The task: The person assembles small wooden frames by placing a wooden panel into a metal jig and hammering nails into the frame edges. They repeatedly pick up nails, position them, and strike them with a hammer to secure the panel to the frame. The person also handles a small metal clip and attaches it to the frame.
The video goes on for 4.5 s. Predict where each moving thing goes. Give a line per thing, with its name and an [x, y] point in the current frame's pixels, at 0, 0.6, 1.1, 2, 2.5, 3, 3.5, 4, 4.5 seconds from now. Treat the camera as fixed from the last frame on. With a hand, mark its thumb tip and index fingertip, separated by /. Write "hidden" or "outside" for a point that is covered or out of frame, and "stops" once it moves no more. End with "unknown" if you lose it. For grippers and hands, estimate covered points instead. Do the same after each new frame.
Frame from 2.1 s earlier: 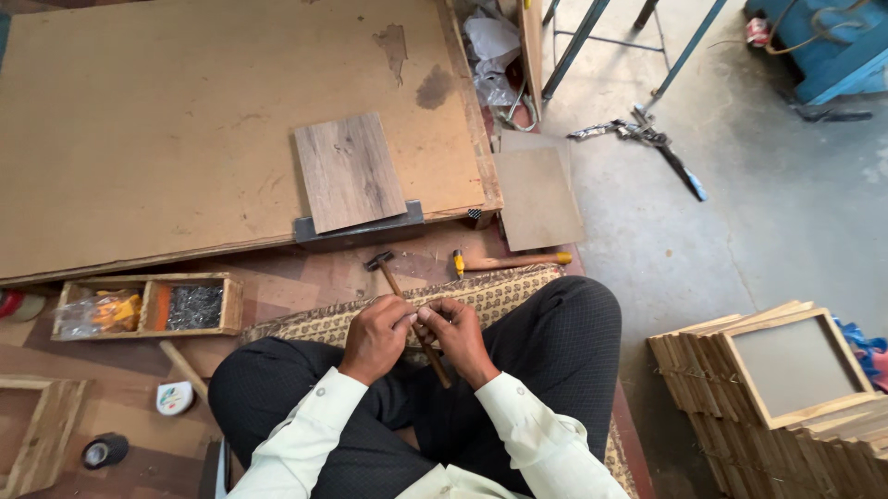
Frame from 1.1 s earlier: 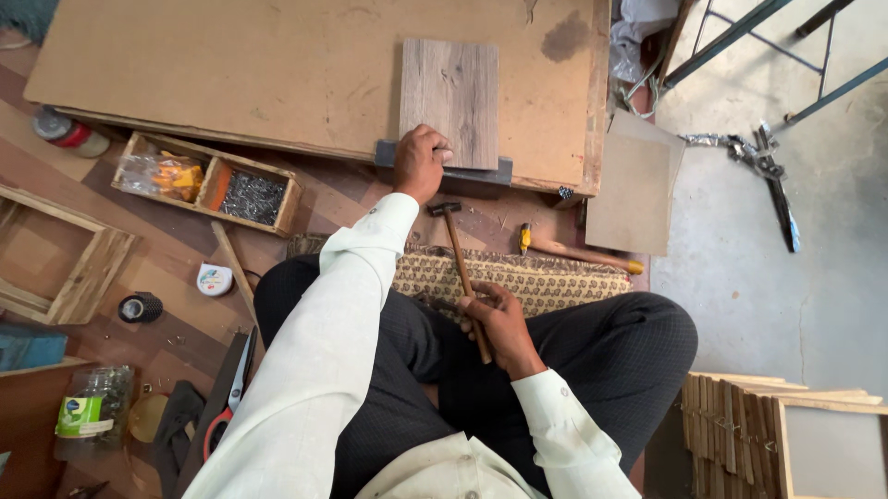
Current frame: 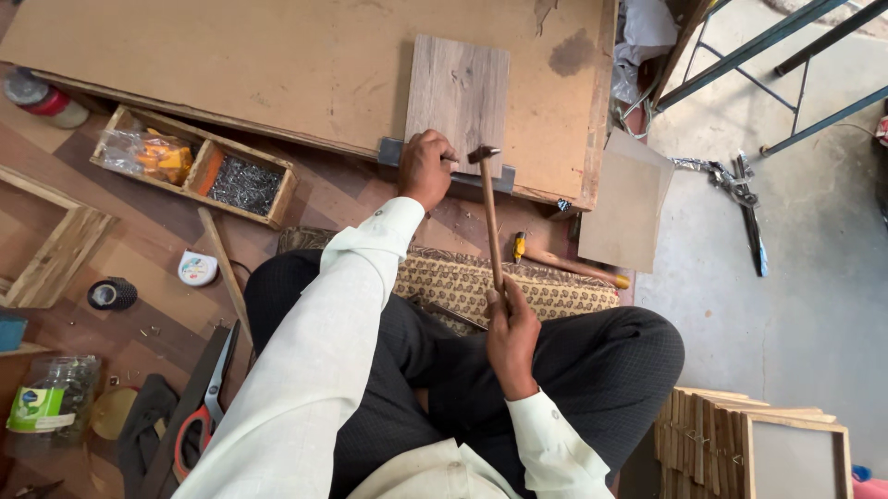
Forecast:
wooden-handled metal hammer: [493, 229] [494, 223] [485, 229] [479, 227] [502, 214] [522, 235] [522, 227] [524, 226] [523, 219]
frame with grey wood-grain panel: [458, 104] [458, 104] [458, 104] [458, 104] [458, 104] [455, 106] [454, 107] [470, 161] [494, 196]
left hand: [451, 164]/[453, 162] [453, 162]/[454, 163] [442, 157]/[444, 155] [441, 156]/[447, 152] [441, 155]/[447, 154] [440, 174]/[460, 160] [418, 157]/[399, 150] [454, 229]/[459, 228] [429, 184]/[430, 178]
right hand: [492, 292]/[502, 275] [501, 289]/[511, 268] [498, 285]/[507, 268] [504, 278]/[513, 260] [505, 286]/[516, 264] [515, 275]/[504, 268] [507, 272]/[509, 263] [498, 249]/[505, 236] [565, 244]/[573, 228]

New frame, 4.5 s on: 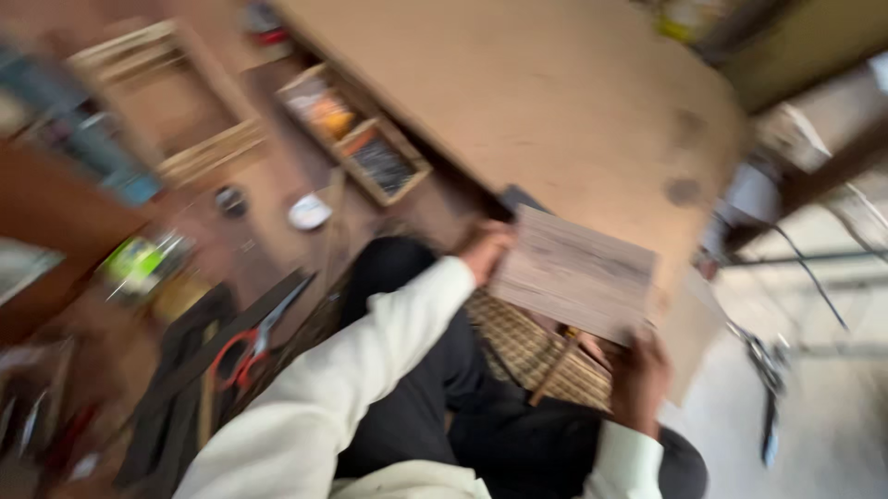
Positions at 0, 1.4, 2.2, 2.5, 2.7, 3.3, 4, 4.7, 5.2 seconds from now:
frame with grey wood-grain panel: [574, 273] [553, 199] [553, 199] [553, 198] [560, 204] [562, 211] stops
small metal hanging clip: hidden hidden hidden [534, 298] [535, 271] [539, 278] [538, 279] [531, 278] [530, 277]
left hand: [519, 237]/[522, 232] [258, 247]/[259, 240] [532, 314]/[529, 313] [507, 248]/[507, 237] [520, 257]/[522, 247] [525, 274]/[527, 266] stops
right hand: [611, 344]/[623, 334] [605, 330]/[601, 326] [536, 323]/[534, 316] [537, 304]/[531, 300] [538, 277]/[532, 274] [544, 284]/[538, 284] [540, 290]/[533, 285] [538, 282]/[533, 279] [538, 279]/[532, 277]

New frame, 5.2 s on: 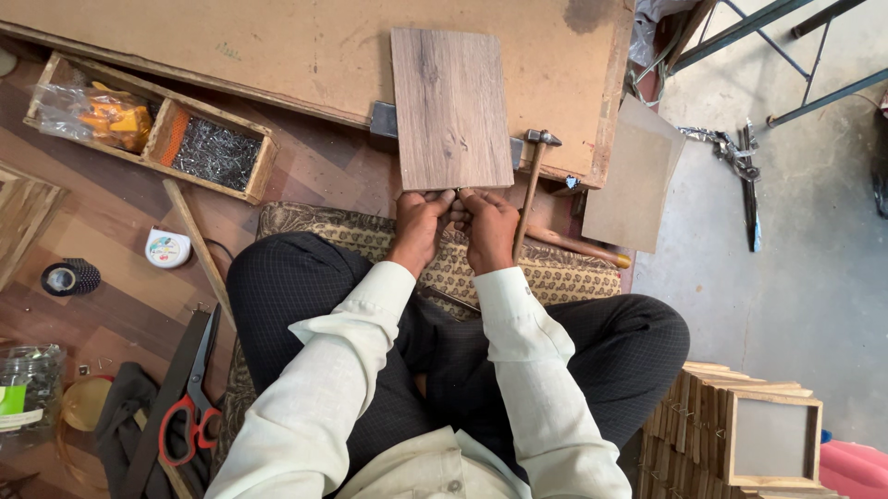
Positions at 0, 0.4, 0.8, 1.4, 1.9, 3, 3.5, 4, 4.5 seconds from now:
wooden-handled metal hammer: [530, 197] [530, 197] [521, 203] [515, 211] [515, 209] [514, 213] [510, 213] [522, 205] [494, 197]
frame with grey wood-grain panel: [451, 109] [446, 97] [447, 58] stops
small metal hanging clip: [457, 191] [450, 178] [446, 138] stops
left hand: [449, 190]/[452, 183] [433, 176]/[432, 173] [425, 126]/[424, 145] [233, 163]/[238, 149] [223, 155]/[231, 156] [442, 113]/[448, 112] [441, 123]/[443, 120] [442, 126]/[449, 124] [444, 128]/[452, 126]
right hand: [467, 190]/[460, 189] [511, 247]/[520, 237] [495, 274]/[513, 248] [491, 250]/[487, 251] [490, 250]/[486, 248] [488, 250]/[485, 248] [485, 252]/[481, 250] [510, 249]/[493, 247] [499, 258]/[506, 244]

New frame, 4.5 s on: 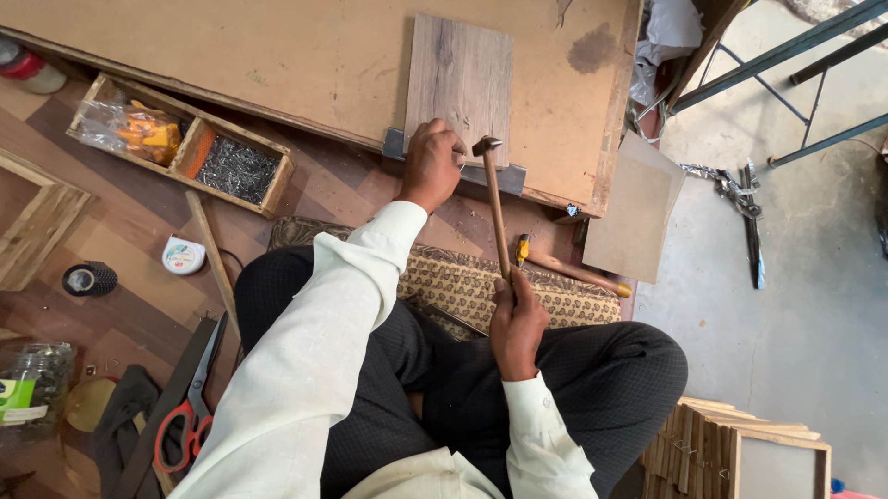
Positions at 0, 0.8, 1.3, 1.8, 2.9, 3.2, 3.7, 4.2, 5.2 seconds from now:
wooden-handled metal hammer: [498, 222] [522, 219] [506, 217] [500, 224] [537, 221] [537, 244] stops
frame with grey wood-grain panel: [459, 91] [459, 91] [459, 91] [459, 91] [476, 156] [487, 199] outside [765, 462] [783, 481]
left hand: [453, 156]/[460, 154] [448, 149]/[449, 145] [438, 153]/[443, 150] [439, 154]/[443, 152] [470, 225]/[478, 221] [465, 281]/[473, 269] [413, 247]/[406, 242] [386, 293]/[392, 274] [355, 281]/[375, 271]
right hand: [501, 281]/[508, 268] [518, 282]/[524, 266] [515, 275]/[522, 257] [510, 275]/[519, 261] [544, 252]/[522, 247] [528, 248]/[517, 236] [759, 388]/[789, 383] [694, 426]/[713, 425] [704, 432]/[722, 435]

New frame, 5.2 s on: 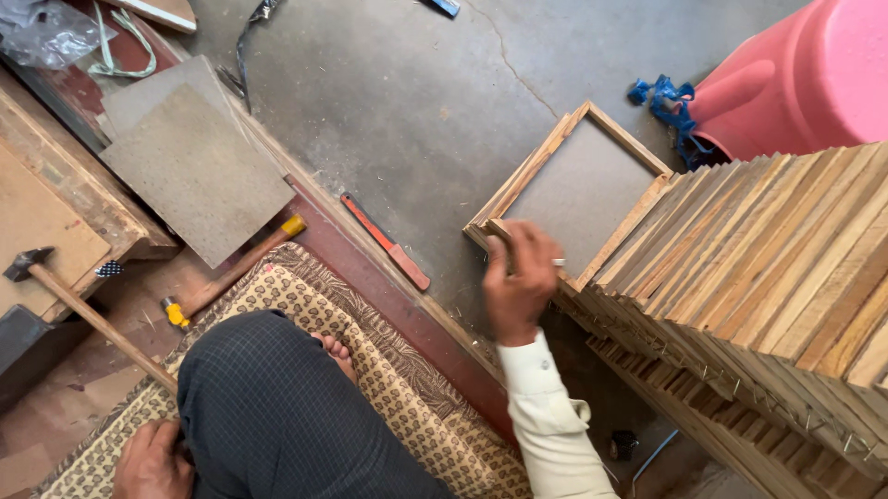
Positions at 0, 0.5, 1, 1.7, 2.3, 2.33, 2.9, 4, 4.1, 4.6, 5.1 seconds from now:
brown laminate panel with tan back: [194, 176] [194, 176] [210, 161] [130, 54] [127, 103] [126, 102] [103, 113] [60, 158] [56, 162] [36, 171] [30, 175]
left hand: [176, 450]/[180, 424] [202, 439]/[206, 411] [242, 395]/[238, 381] outside outside outside outside outside outside outside outside
right hand: [492, 238]/[503, 224] [355, 236]/[362, 216] [315, 159]/[325, 158] [230, 116]/[205, 103] [228, 127]/[210, 120] [230, 125]/[212, 118] [258, 122]/[256, 122] [219, 144]/[221, 147] [215, 148]/[217, 149] [213, 156]/[215, 157] [212, 158]/[215, 159]

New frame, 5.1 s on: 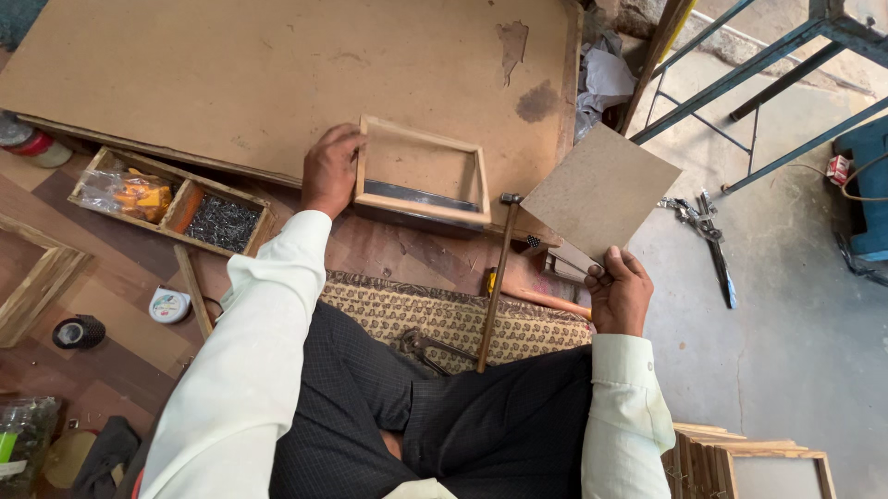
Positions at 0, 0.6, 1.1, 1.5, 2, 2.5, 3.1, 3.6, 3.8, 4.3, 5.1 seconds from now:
empty wooden frame: [422, 169] [425, 169] [420, 197] [420, 197] [420, 197] [420, 197] [420, 197] [420, 197] [420, 197] hidden hidden
brown laminate panel with tan back: [601, 194] [592, 160] [445, 152] [420, 168] [419, 169] [421, 168] [421, 166] [437, 145] [419, 217] [418, 164] [417, 165]
left hand: [351, 153]/[363, 139] [405, 212]/[418, 209] [366, 172]/[365, 156] [362, 211]/[352, 189] [357, 202]/[354, 188] [358, 198]/[354, 185] [365, 200]/[355, 174] [373, 153]/[368, 138] [391, 160]/[385, 143] [379, 195]/[351, 159] [365, 202]/[360, 171]
right hand: [615, 250]/[609, 249] [600, 232]/[599, 227] [496, 206]/[499, 193] [471, 232]/[476, 216] [472, 226]/[476, 216] [473, 226]/[474, 217] [475, 220]/[479, 215] [492, 190]/[532, 164] [488, 202]/[510, 167] [484, 212]/[480, 198] [472, 222]/[477, 213]

